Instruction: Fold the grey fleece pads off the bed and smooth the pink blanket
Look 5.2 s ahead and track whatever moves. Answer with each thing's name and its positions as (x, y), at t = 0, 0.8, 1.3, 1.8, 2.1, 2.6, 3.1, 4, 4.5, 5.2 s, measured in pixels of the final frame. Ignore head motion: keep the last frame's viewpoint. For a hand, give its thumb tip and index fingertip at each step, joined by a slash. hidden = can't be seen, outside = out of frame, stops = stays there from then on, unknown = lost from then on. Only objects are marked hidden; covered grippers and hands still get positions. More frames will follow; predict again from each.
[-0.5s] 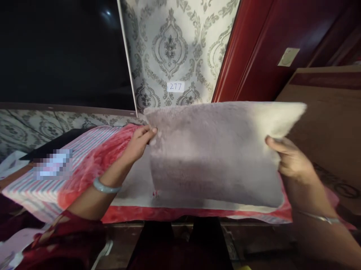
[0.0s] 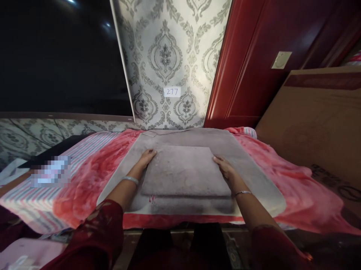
right hand: (211, 158)/(210, 158) (176, 153)/(177, 145) (182, 156)/(184, 150) (204, 159)/(206, 152) (160, 178)/(162, 165) (213, 183)/(214, 173) (211, 179)/(211, 168) (177, 177)/(172, 166) (151, 178)/(148, 169) (159, 156)/(158, 151)

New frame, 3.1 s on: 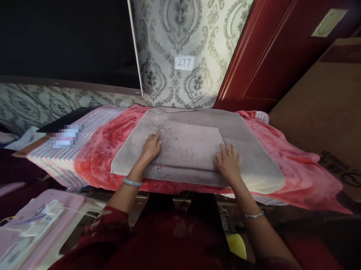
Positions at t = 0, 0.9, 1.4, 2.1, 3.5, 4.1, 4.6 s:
left hand: (161, 141)/(162, 133) (169, 156)/(170, 146) (166, 162)/(169, 152) (164, 162)/(169, 152) (161, 164)/(165, 155) (167, 141)/(168, 133) (177, 135)/(175, 129)
right hand: (215, 153)/(216, 144) (183, 149)/(178, 139) (157, 149)/(154, 141) (165, 130)/(164, 126) (175, 160)/(176, 149) (201, 144)/(200, 136) (185, 136)/(186, 130)

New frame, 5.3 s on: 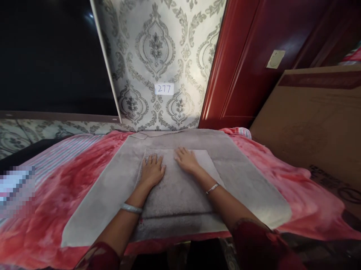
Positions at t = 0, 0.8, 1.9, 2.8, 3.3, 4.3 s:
left hand: (164, 166)/(161, 157) (163, 166)/(161, 157) (161, 170)/(158, 160) (153, 203)/(157, 191) (151, 202)/(156, 191) (149, 209)/(153, 192)
right hand: (177, 158)/(176, 150) (199, 158)/(201, 152) (204, 183)/(205, 172) (148, 168)/(147, 158) (152, 161)/(153, 154) (166, 201)/(165, 184)

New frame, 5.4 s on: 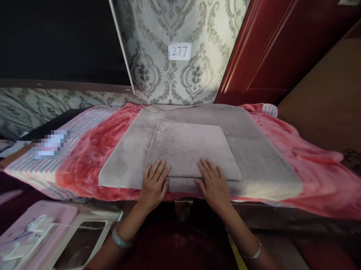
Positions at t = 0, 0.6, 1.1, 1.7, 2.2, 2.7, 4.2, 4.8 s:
left hand: (165, 179)/(171, 167) (170, 136)/(170, 127) (175, 133)/(175, 127) (175, 133)/(174, 127) (168, 131)/(167, 127) (155, 134)/(152, 137) (158, 124)/(155, 131) (161, 119)/(157, 124)
right hand: (198, 179)/(196, 163) (198, 144)/(196, 131) (195, 132)/(197, 127) (196, 138)/(198, 129) (201, 144)/(201, 135) (230, 149)/(225, 145) (224, 141)/(220, 142) (223, 142)/(221, 142)

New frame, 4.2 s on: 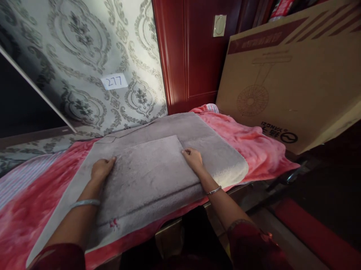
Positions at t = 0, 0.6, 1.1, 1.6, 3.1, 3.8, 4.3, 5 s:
left hand: (114, 159)/(111, 168) (118, 152)/(115, 158) (113, 160)/(110, 167) (111, 205)/(101, 215) (106, 204)/(98, 218) (108, 197)/(101, 210) (107, 185)/(103, 197) (109, 170)/(107, 179)
right hand: (183, 152)/(181, 153) (182, 153)/(181, 153) (185, 150)/(184, 155) (190, 155)/(195, 162) (192, 159)/(188, 159) stops

